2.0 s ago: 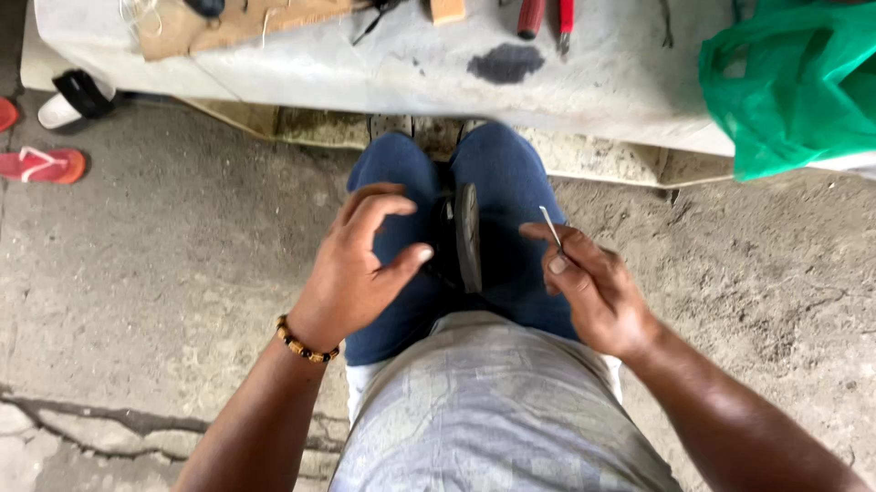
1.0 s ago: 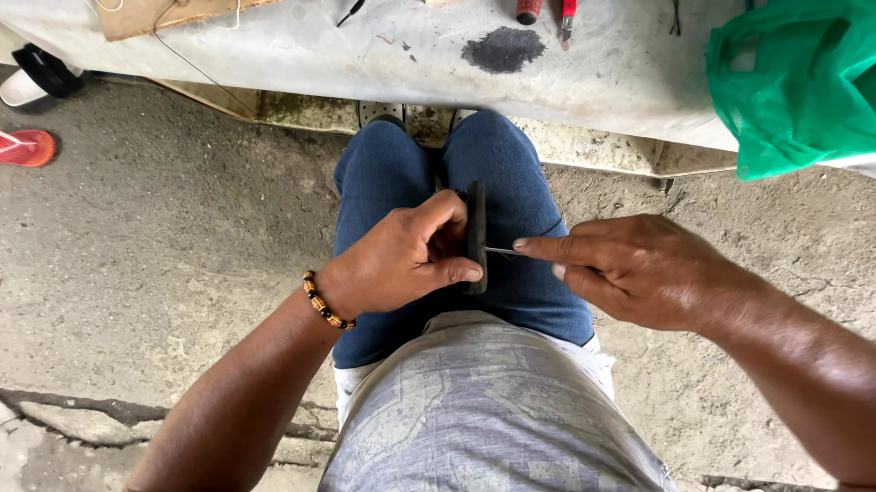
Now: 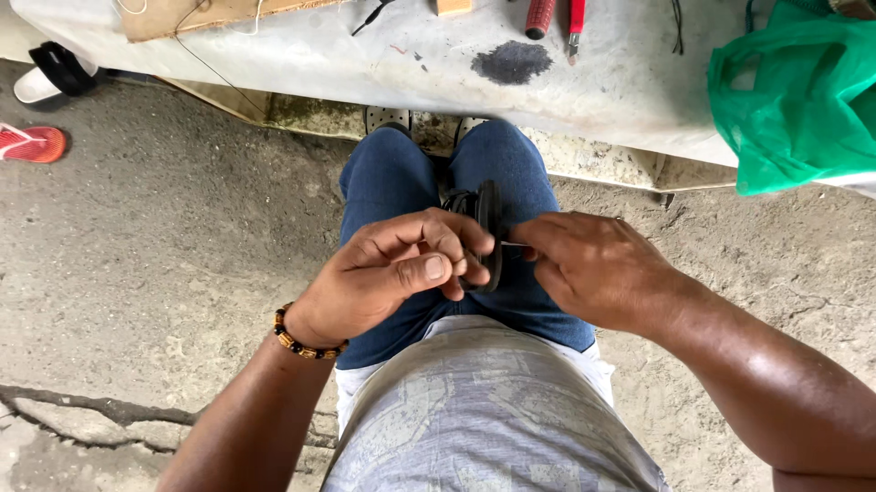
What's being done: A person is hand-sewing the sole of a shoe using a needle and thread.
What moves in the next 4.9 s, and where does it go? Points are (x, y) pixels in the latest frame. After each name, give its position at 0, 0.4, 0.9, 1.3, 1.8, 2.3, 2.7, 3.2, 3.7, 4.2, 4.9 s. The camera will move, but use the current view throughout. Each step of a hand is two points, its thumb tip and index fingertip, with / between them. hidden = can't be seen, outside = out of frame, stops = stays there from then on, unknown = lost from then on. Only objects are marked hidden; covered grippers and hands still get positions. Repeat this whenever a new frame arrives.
black sandal: (486, 235) (484, 240) (477, 240) (471, 239) (475, 241) (469, 247) (469, 246) stops
metal stitching awl: (520, 245) (515, 245) (525, 247) (519, 240) (518, 250) (512, 250) (514, 262) (514, 258) (593, 292) (527, 236) (515, 246)
left hand: (448, 262)/(457, 269) (466, 264)/(479, 241) (461, 253)/(462, 242) (475, 264)/(459, 223) (479, 264)/(460, 220) (429, 248)/(460, 218) (421, 252)/(456, 220) (417, 257)/(455, 219) (413, 262)/(453, 225) (431, 279)/(402, 296) (443, 255)/(442, 240)
right hand: (545, 257)/(517, 236) (508, 253)/(516, 244) (494, 252)/(547, 264) (486, 263)/(521, 254) (524, 251)/(521, 291) (524, 248)/(512, 235) (527, 257)/(510, 249) (526, 261)/(508, 249) (591, 277)/(555, 265) (502, 260)/(494, 210) (493, 251)/(481, 249)

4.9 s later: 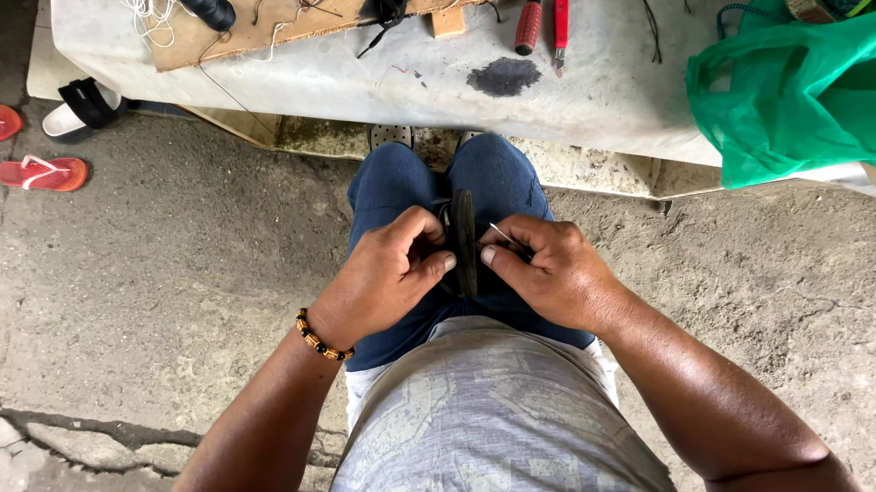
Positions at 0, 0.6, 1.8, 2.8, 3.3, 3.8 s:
black sandal: (463, 243) (462, 243) (469, 241) (485, 202) (474, 208) (466, 208)
metal stitching awl: (512, 242) (502, 232) (511, 263) (515, 197) (504, 208) (520, 204)
left hand: (445, 252)/(443, 238) (441, 243)/(408, 242) (470, 267)/(457, 246) (462, 225)/(453, 203) (454, 217)/(459, 201) (462, 219)/(455, 199)
right hand: (492, 247)/(481, 246) (486, 243)/(477, 240) (544, 278)/(510, 254) (538, 209)/(508, 197) (501, 211)/(504, 210) (482, 219)/(534, 219)

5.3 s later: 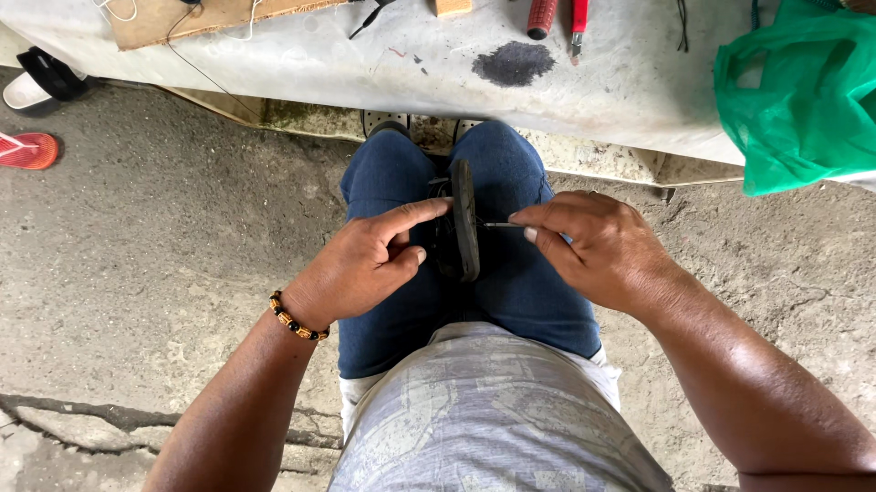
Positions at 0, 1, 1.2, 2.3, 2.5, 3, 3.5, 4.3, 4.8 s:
black sandal: (463, 221) (462, 223) (461, 220) (460, 217) (462, 216) (449, 224) (454, 217) (455, 214) (480, 210)
metal stitching awl: (515, 225) (509, 217) (536, 210) (503, 223) (509, 219) (499, 214) (545, 211) (505, 226) (518, 212)
left hand: (413, 250)/(443, 200) (428, 244)/(423, 272) (449, 237)/(447, 234) (452, 216)/(406, 224) (476, 252)/(424, 228) (468, 243)/(429, 184) (426, 208)/(390, 168) (455, 241)/(439, 202) (494, 239)/(458, 203)
right hand: (528, 227)/(512, 218) (494, 231)/(482, 204) (526, 229)/(513, 216) (484, 221)/(477, 226) (489, 224)/(482, 223) (477, 220)/(464, 212) (542, 227)/(516, 211) (537, 237)/(499, 213) (574, 226)/(521, 205)

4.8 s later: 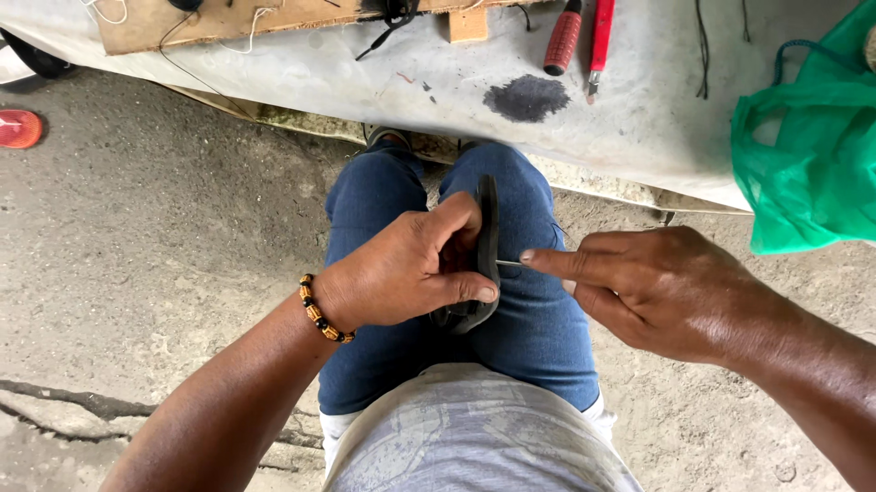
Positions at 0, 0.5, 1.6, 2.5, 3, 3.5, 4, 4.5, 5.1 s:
black sandal: (483, 256) (488, 250) (465, 261) (453, 259) (456, 261) (454, 260) (450, 261) (445, 261) (449, 255)
metal stitching awl: (523, 264) (518, 247) (499, 260) (501, 252) (509, 264) (598, 309) (503, 239) (521, 271) (482, 260)
left hand: (496, 292)/(462, 253) (447, 264)/(444, 263) (487, 283)/(476, 191) (387, 254)/(380, 202) (431, 259)/(432, 238) (408, 270)/(442, 235) (397, 288)/(397, 299) (419, 268)/(418, 257) (434, 258)/(395, 256)
right hand: (579, 284)/(526, 257) (557, 270)/(520, 242) (500, 280)/(504, 279) (511, 257)/(497, 245) (526, 264)/(510, 255) (615, 299)/(585, 248) (489, 260)/(484, 226) (487, 292)/(479, 224) (458, 278)/(487, 283)

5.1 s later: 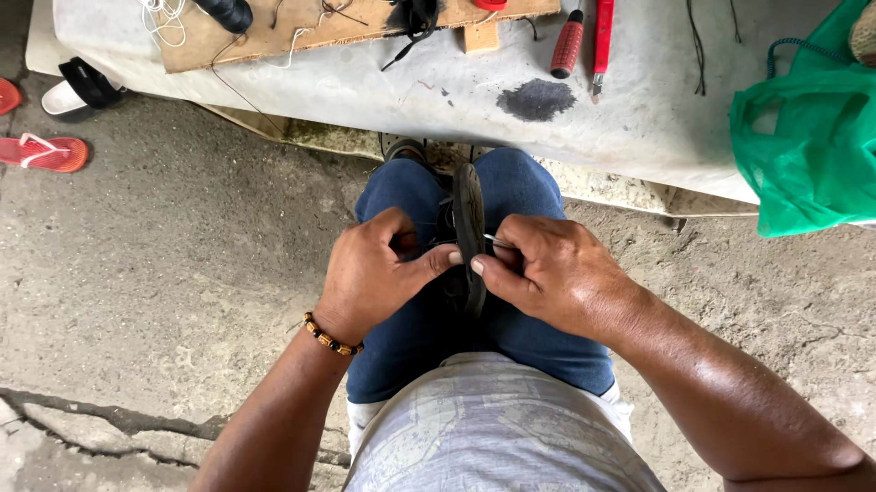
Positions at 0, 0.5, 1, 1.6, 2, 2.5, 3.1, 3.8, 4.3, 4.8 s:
black sandal: (467, 241) (466, 243) (468, 241) (476, 245) (498, 246) (502, 244) (496, 245) (480, 240) (472, 243) (471, 242)
metal stitching awl: (498, 241) (578, 226) (519, 263) (525, 264) (524, 261) (535, 246) (526, 238) (535, 239) (519, 248) (522, 253)
left hand: (454, 239)/(416, 242) (396, 216)/(367, 189) (467, 266)/(451, 238) (481, 279)/(460, 250) (504, 280)/(472, 250) (448, 261)/(456, 268) (462, 263)/(467, 248) (475, 255)/(469, 210) (423, 255)/(458, 217) (417, 261)/(458, 214)
right hand: (477, 257)/(503, 263) (561, 229)/(556, 199) (550, 280)/(520, 248) (572, 281)/(530, 254) (572, 272)/(524, 254) (566, 256)/(539, 238) (514, 251)/(548, 247) (557, 248)/(530, 265) (532, 246)/(514, 236) (537, 253)/(520, 245)

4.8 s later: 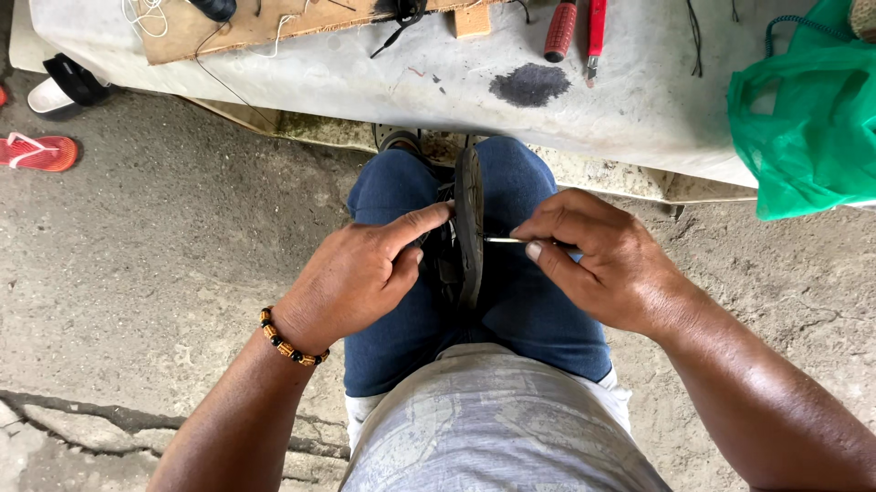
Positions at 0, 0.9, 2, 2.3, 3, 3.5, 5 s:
black sandal: (467, 230) (463, 237) (465, 233) (465, 236) (468, 238) (460, 232) (500, 225)
metal stitching awl: (519, 241) (577, 207) (493, 223) (487, 235) (552, 239) (514, 262) (519, 250)
left hand: (412, 250)/(452, 202) (410, 260)/(390, 268) (432, 256)/(444, 237) (426, 269)/(409, 292) (479, 291)/(447, 238) (464, 269)/(441, 241) (512, 283)/(480, 243)
right hand: (534, 239)/(517, 232) (561, 233)/(545, 206) (453, 257)/(512, 239) (458, 254)/(505, 254) (577, 260)/(556, 235) (543, 275)/(512, 248) (568, 261)/(526, 249)

